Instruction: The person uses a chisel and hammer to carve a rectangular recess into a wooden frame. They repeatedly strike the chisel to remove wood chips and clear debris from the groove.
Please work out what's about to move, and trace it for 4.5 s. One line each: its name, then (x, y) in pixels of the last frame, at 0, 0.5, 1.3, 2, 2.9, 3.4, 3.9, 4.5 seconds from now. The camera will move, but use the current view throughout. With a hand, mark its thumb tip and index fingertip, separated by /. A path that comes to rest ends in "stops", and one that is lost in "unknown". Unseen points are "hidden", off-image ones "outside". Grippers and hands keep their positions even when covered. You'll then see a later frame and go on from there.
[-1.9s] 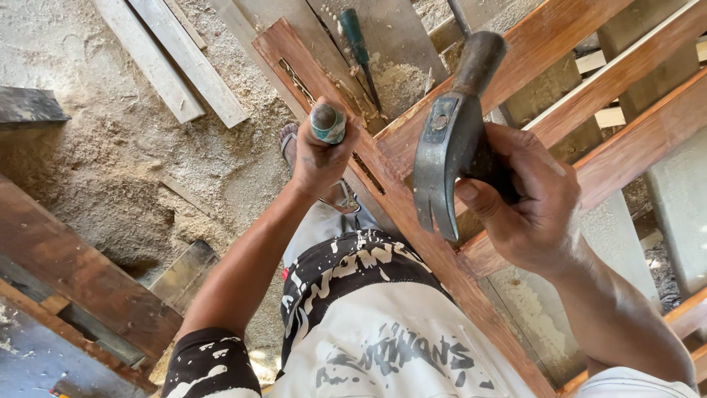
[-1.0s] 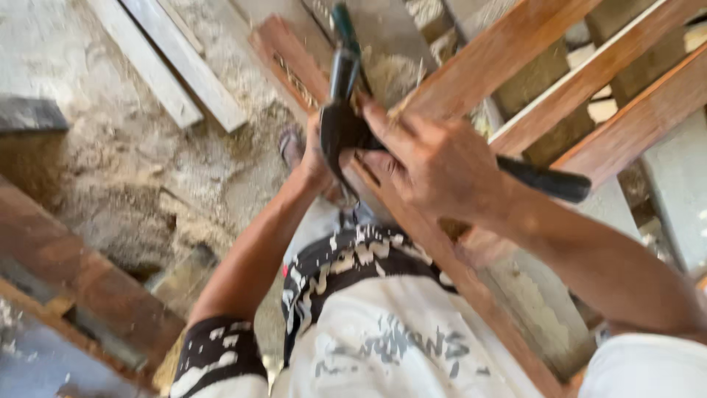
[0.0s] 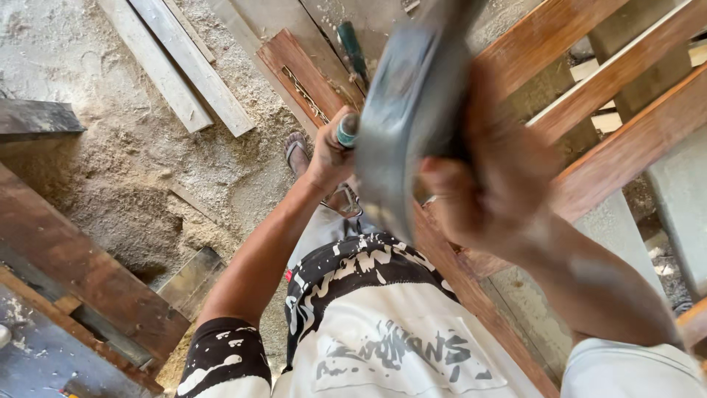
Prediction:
claw hammer with black handle: (425, 127) (456, 103) (519, 155) (514, 192) (477, 173) (343, 161) (350, 154) (337, 107)
green-handled chisel with metal cap: (346, 132) (332, 103) (356, 129) (300, 168) (319, 148) hidden hidden hidden
left hand: (364, 146)/(366, 133) (358, 112)/(354, 114) (378, 132)/(370, 130) (333, 156)/(323, 153) (348, 144)/(340, 142) (349, 143)/(337, 133) (360, 143)/(349, 122) (357, 127)/(348, 109)
right hand: (372, 152)/(375, 98) (462, 129)/(446, 85) (522, 154)/(507, 138) (522, 198)/(517, 160) (480, 196)/(471, 161) (342, 185)/(324, 117) (339, 174)/(333, 110) (367, 139)/(360, 77)

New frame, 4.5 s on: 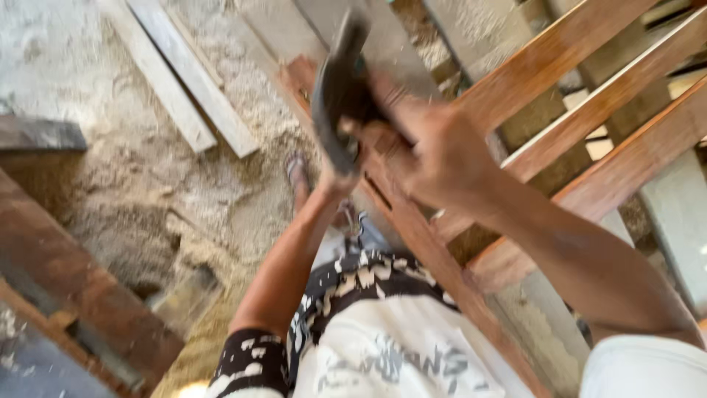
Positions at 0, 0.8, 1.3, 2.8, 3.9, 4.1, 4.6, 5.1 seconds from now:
claw hammer with black handle: (353, 102) (541, 162) (531, 175) (522, 203) (510, 201) (516, 204) (511, 205) (492, 202)
green-handled chisel with metal cap: hidden (325, 144) (333, 155) (401, 227) (379, 184) (420, 229) (296, 148) (320, 129)
left hand: (364, 128)/(355, 109) (348, 138)/(347, 140) (360, 157)/(356, 154) (407, 216)/(401, 204) (394, 179)/(388, 180) (426, 227)/(421, 209) (333, 141)/(325, 137) (349, 131)/(342, 128)
right hand: (382, 133)/(378, 72) (548, 156)/(541, 123) (539, 177)/(533, 139) (525, 199)/(522, 168) (512, 193)/(502, 181) (520, 197)/(508, 181) (514, 203)/(512, 176) (496, 202)/(496, 171)

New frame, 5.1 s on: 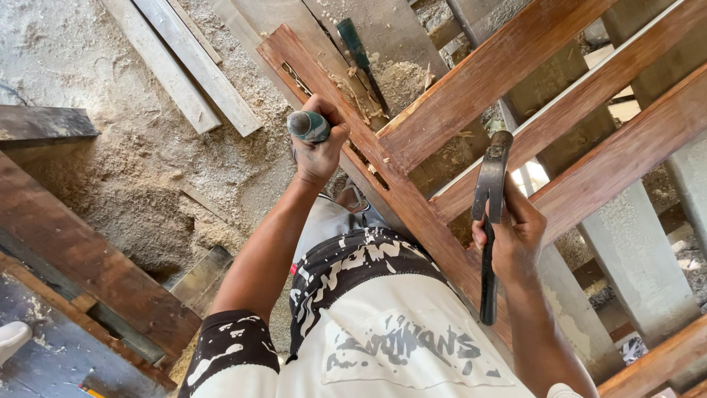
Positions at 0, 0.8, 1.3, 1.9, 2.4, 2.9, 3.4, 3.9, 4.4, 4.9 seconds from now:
claw hammer with black handle: (489, 201) (434, 162) (388, 138) (402, 98) (471, 97) (528, 148) (528, 161) (508, 163) (392, 177) (340, 156)
green-handled chisel with metal cap: (312, 126) (346, 136) hidden hidden (335, 106) (416, 216) (317, 147) (319, 145) (329, 158) hidden
left hand: (341, 128)/(334, 125) (361, 137)/(360, 136) (359, 122)/(361, 122) (368, 151)/(365, 133) (357, 118)/(352, 118) (421, 218)/(415, 201) (351, 145)/(344, 138) (353, 137)/(345, 136) (361, 143)/(353, 142) (361, 138)/(355, 135)
right hand: (492, 202)/(494, 168) (459, 208)/(453, 156) (376, 155)/(384, 101) (372, 174)/(378, 110) (477, 108)/(457, 71) (533, 144)/(529, 112) (535, 159)/(528, 127) (512, 171)/(500, 143) (412, 206)/(424, 142) (330, 180)/(307, 124)

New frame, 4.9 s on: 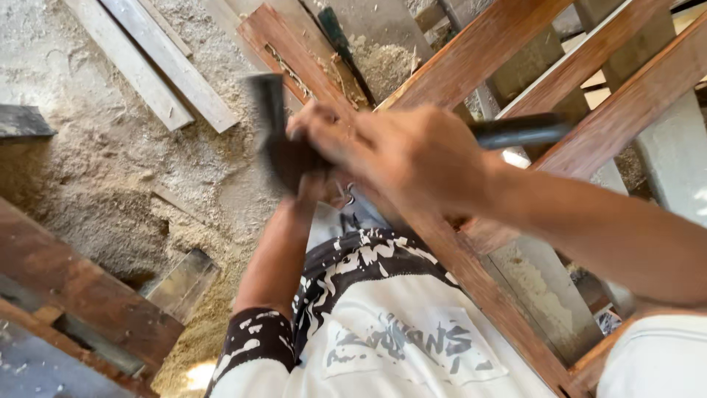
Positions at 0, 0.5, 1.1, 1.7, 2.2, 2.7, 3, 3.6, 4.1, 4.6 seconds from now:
claw hammer with black handle: (320, 153) (318, 129) outside (509, 117) (512, 147) (474, 142) (470, 153) (437, 150) (343, 132) (408, 26)
green-handled chisel with metal cap: hidden hidden (307, 72) (297, 135) (294, 152) (302, 134) (305, 138) (330, 133) (320, 106) (309, 79)
left hand: (336, 133)/(329, 130) (341, 115)/(334, 107) (336, 75)/(328, 81) (333, 136)/(326, 134) (330, 140)/(322, 140) (337, 130)/(327, 130) (335, 132)/(326, 132) (357, 129)/(345, 137) (338, 123)/(337, 130) (339, 90)/(335, 93)
right hand: (312, 178)/(284, 120) (310, 140)/(291, 67) (400, 2)/(388, 12) (516, 103)/(494, 84) (519, 148)/(512, 105) (483, 151)/(479, 100) (482, 159)/(478, 116) (450, 177)/(449, 129) (338, 174)/(339, 69) (435, 79)/outside

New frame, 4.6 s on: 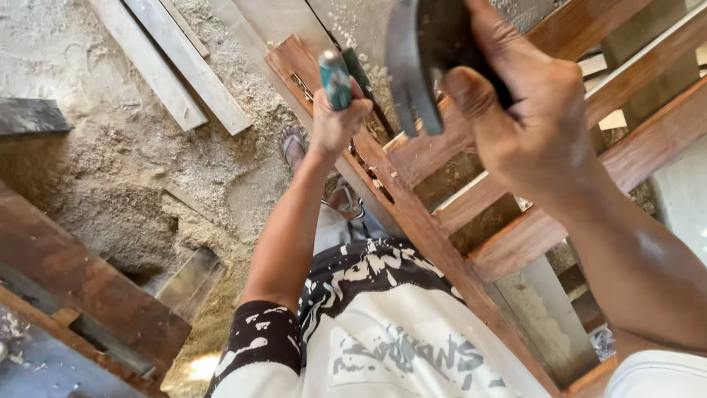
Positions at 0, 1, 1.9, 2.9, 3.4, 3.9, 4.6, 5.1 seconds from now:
claw hammer with black handle: (447, 44) (545, 153) (550, 160) (513, 179) (506, 176) (403, 165) (377, 159) (410, 126)
green-handled chisel with metal cap: (337, 86) (314, 143) (280, 146) (329, 131) (343, 139) hidden hidden (336, 115)
left hand: (365, 98)/(361, 102) (349, 139)/(342, 141) (324, 140)/(312, 141) (360, 129)/(350, 133) (367, 135)/(361, 137) (359, 141)/(354, 135) (358, 133)/(359, 122) (355, 139)/(357, 130)
right hand: (470, 97)/(475, 19) (548, 165)/(564, 121) (559, 174)/(563, 134) (520, 206)/(526, 159) (507, 205)/(527, 151) (400, 184)/(418, 117) (399, 180)/(384, 115) (410, 172)/(415, 122)

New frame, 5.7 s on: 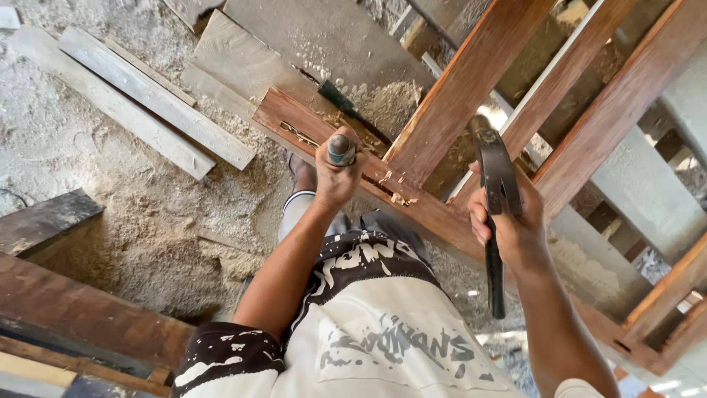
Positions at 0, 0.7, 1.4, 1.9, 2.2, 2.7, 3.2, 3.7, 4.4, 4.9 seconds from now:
claw hammer with black handle: (497, 199) (556, 225) (568, 234) (558, 224) (571, 224) (559, 229) (558, 231) (513, 180) (397, 237) (361, 175)
green-handled chisel with metal cap: (341, 151) (283, 83) (295, 124) (278, 124) (244, 149) (302, 159) (307, 155) (295, 152) (322, 150) hidden
left hand: (362, 156)/(357, 155) (311, 88)/(307, 87) (321, 127)/(318, 128) (310, 122)/(300, 129) (289, 135)/(276, 138) (332, 140)/(325, 144) (338, 137)/(330, 141) (334, 148)/(328, 151) (343, 144)/(337, 142) (345, 146)/(339, 134)
right hand: (485, 190)/(478, 170) (554, 212)/(543, 198) (564, 225)/(553, 208) (549, 217)/(540, 194) (564, 217)/(555, 195) (553, 226)/(542, 200) (552, 229)/(541, 203) (499, 202)/(489, 201) (388, 227)/(393, 203) (373, 191)/(372, 167)

